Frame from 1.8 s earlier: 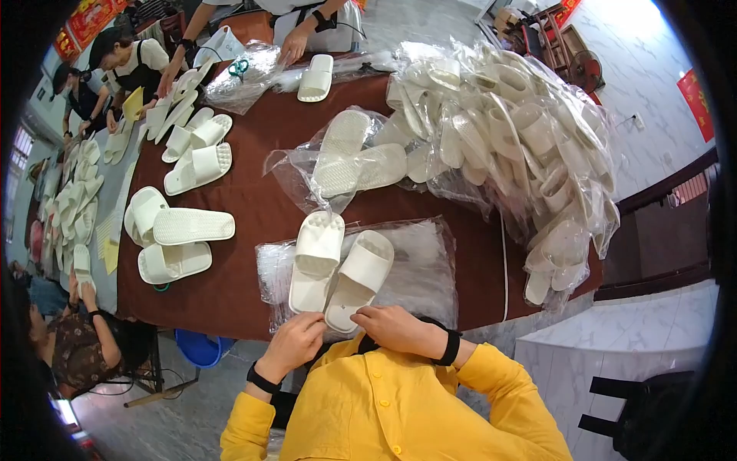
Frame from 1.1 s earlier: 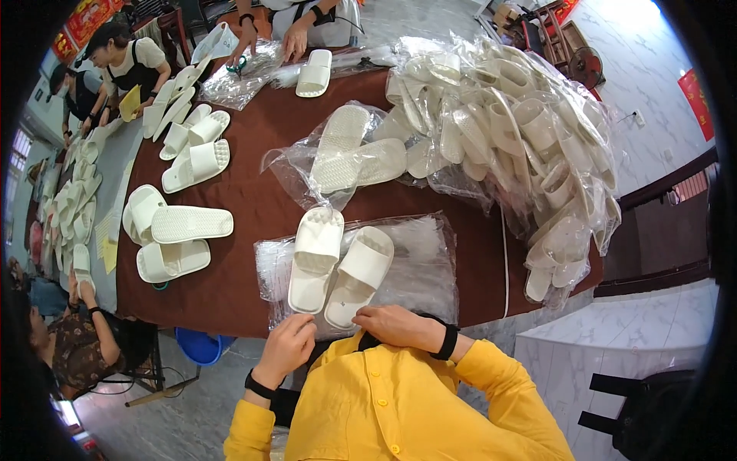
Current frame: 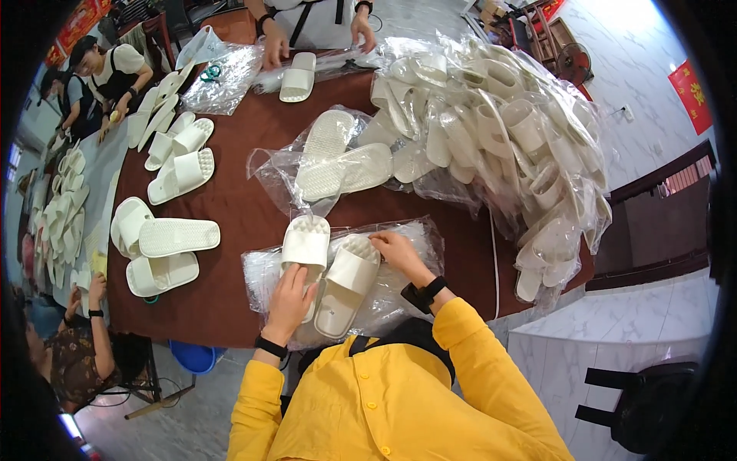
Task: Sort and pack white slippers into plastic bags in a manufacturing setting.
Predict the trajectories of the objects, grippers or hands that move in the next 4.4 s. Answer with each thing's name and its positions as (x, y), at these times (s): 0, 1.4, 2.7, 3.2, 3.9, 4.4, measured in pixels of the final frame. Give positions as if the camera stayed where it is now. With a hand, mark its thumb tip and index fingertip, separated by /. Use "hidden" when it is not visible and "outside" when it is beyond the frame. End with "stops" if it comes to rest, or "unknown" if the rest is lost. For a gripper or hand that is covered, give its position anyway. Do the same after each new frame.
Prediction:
white slipper: (303, 259) (292, 278) (292, 280) (292, 280) stops
left hand: (314, 286)/(305, 274) (314, 310)/(307, 297) (325, 272)/(326, 267) (329, 277)/(330, 273) (332, 282)/(333, 278) (330, 287)/(331, 284)
right hand: (374, 239)/(371, 236) (322, 238)/(316, 236) (349, 266)/(343, 253) (342, 275)/(342, 269) (344, 280)/(346, 274) (343, 285)/(345, 279)

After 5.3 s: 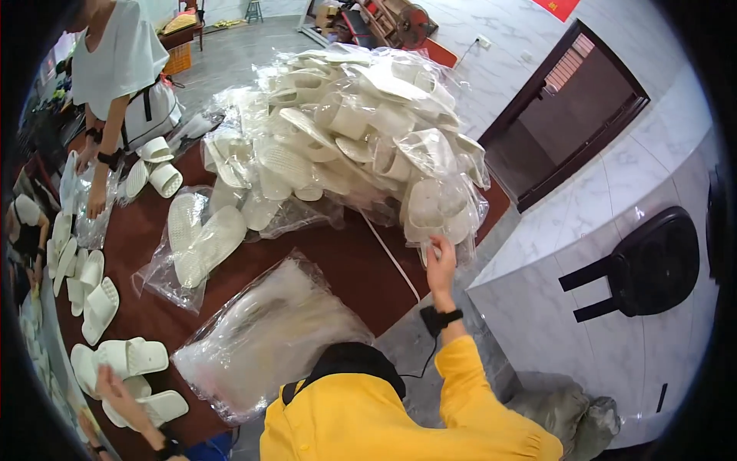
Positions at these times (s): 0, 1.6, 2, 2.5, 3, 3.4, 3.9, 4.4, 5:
white slipper: (426, 210) (203, 323) (199, 324) (212, 315) (213, 320) (214, 318) (209, 354) (240, 355) (232, 363)
white slipper: (457, 213) (236, 348) (234, 351) (249, 348) (250, 354) (254, 357) (260, 393) (282, 379) (276, 384)
clear plastic bag: (442, 217) (224, 351) (220, 348) (232, 344) (234, 346) (235, 341) (240, 357) (275, 340) (281, 347)
left hand: (112, 377)/(100, 366) (215, 401)/(221, 384) (195, 394)/(191, 384) (220, 366)/(201, 362) (220, 363)/(195, 346) (218, 363)/(195, 339) (222, 406)/(192, 370) (251, 397)/(236, 375) (243, 400)/(227, 384)
right hand: (428, 247)/(430, 237) (251, 308)/(257, 303) (262, 293)/(242, 286) (268, 301)/(248, 289) (279, 308)/(254, 302) (274, 311)/(256, 300) (310, 341)/(277, 325) (328, 342)/(316, 301) (352, 361)/(328, 330)

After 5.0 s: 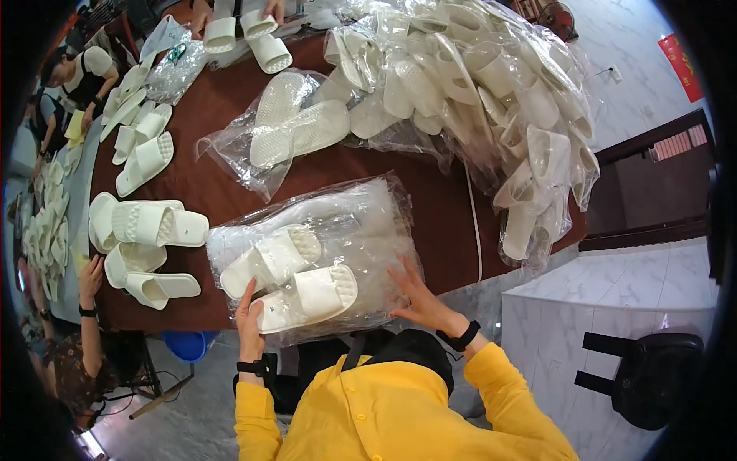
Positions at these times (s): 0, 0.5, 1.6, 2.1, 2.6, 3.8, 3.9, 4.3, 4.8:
white slipper: (271, 260) (272, 262) (273, 258) (248, 270) (233, 254) (281, 262) (281, 262) (279, 262) (280, 249)
white slipper: (305, 300) (307, 299) (305, 300) (284, 307) (277, 324) (325, 271) (327, 272) (332, 269) (330, 256)
clear plastic bag: (334, 265) (338, 258) (328, 249) (319, 258) (326, 253) (313, 247) stops
left hand: (263, 303)/(254, 280) (263, 304)/(255, 281) (260, 301)/(255, 279) (245, 315)/(236, 292) (232, 324)/(230, 301) (293, 331)/(302, 321) (292, 332)/(301, 322) (312, 302)/(291, 273) (319, 290)/(291, 263)
right hand: (394, 310)/(390, 268) (424, 288)/(431, 262) (409, 228)/(424, 202) (335, 284)/(328, 241) (336, 282)/(328, 238) (349, 280)/(350, 234) (352, 279)/(352, 232) (358, 274)/(347, 240) (396, 205)/(395, 199)

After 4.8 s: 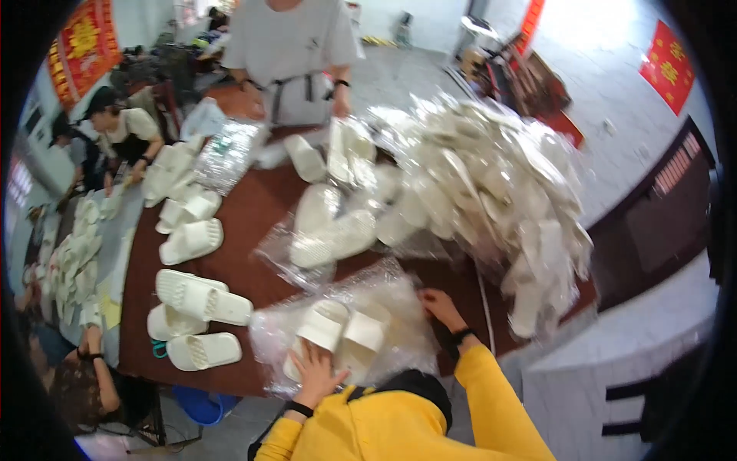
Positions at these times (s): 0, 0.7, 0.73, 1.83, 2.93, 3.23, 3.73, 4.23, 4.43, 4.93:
left hand: (349, 372)/(324, 348) (361, 369)/(341, 352) (358, 369)/(338, 352) (347, 353)/(335, 332) (315, 416)/(310, 410) (309, 421)/(304, 415) (323, 427)/(319, 421) (314, 419)/(309, 413) (315, 404)/(310, 400) (333, 371)/(326, 369)
right hand: (419, 300)/(418, 296) (457, 288)/(457, 290) (462, 287)/(462, 288) (400, 372)/(395, 363) (366, 367)/(363, 365) (356, 377)/(358, 374) (364, 380)/(368, 375) (362, 374)/(368, 370) (364, 368)/(369, 359) (398, 323)/(394, 318)

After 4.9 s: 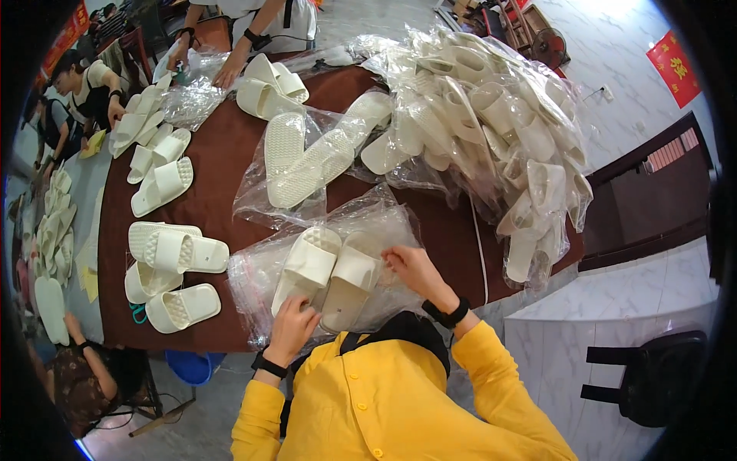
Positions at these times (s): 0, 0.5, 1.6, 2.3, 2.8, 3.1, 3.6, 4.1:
white slipper: (305, 271) (304, 273) (298, 272) (307, 278) (301, 283) (292, 283) (298, 276) (297, 275)
left hand: (318, 318)/(311, 316) (324, 310)/(316, 308) (325, 301)/(322, 294) (337, 244)/(336, 238) (339, 247)/(338, 243) (337, 259)/(340, 252) (338, 275)/(340, 269) (337, 277)/(340, 271)
right hand: (387, 261)/(382, 255) (373, 246)/(366, 239) (331, 238)/(319, 230) (367, 241)/(360, 230) (366, 238)/(357, 227) (355, 250)/(356, 245) (352, 270)/(355, 263) (350, 272)/(355, 264)

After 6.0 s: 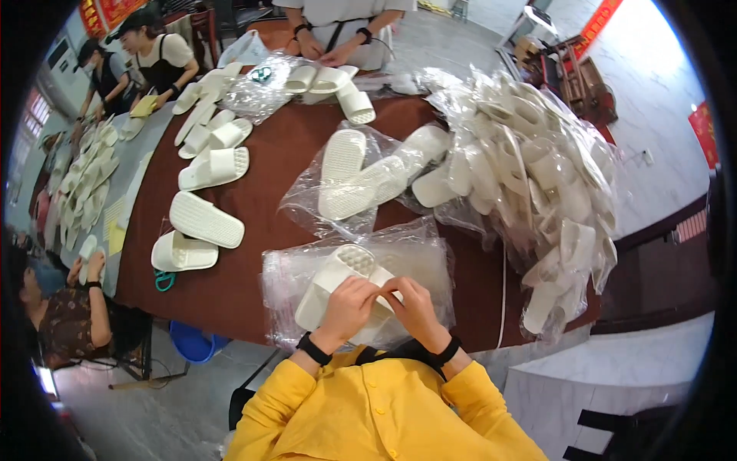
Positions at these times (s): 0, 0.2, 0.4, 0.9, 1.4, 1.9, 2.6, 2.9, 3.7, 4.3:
white slipper: (332, 285) (335, 286) (339, 284) (336, 283) (215, 280) (184, 250) hidden hidden hidden hidden
white slipper: (374, 303) (377, 303) (386, 302) (381, 307) (279, 278) (224, 209) hidden hidden hidden hidden
white slipper: hidden hidden hidden hidden (575, 247) (589, 249) (234, 238) (193, 184) (121, 225) (121, 225)
white slipper: hidden hidden hidden hidden hidden (569, 263) (210, 311) (201, 247) (165, 254) (165, 254)
clear plastic bag: hidden hidden hidden hidden (571, 253) (576, 262) (226, 274) (208, 222) (157, 209) (316, 306)
left hand: (377, 296)/(378, 294) (377, 296)/(378, 293) (378, 296)/(380, 294) (367, 296)/(371, 294) (174, 226)/(180, 227) (230, 246)/(233, 232) (243, 304)/(262, 284) (207, 273)/(223, 253) (224, 267)/(226, 253) (210, 230)/(213, 218)
right hand: (386, 295)/(390, 288) (387, 294)/(391, 286) (387, 297)/(389, 289) (374, 301)/(380, 293) (515, 273)/(525, 265) (575, 251)/(582, 233) (327, 242)/(280, 220) (273, 200)/(288, 172) (163, 172)/(138, 132) (425, 264)/(416, 215)

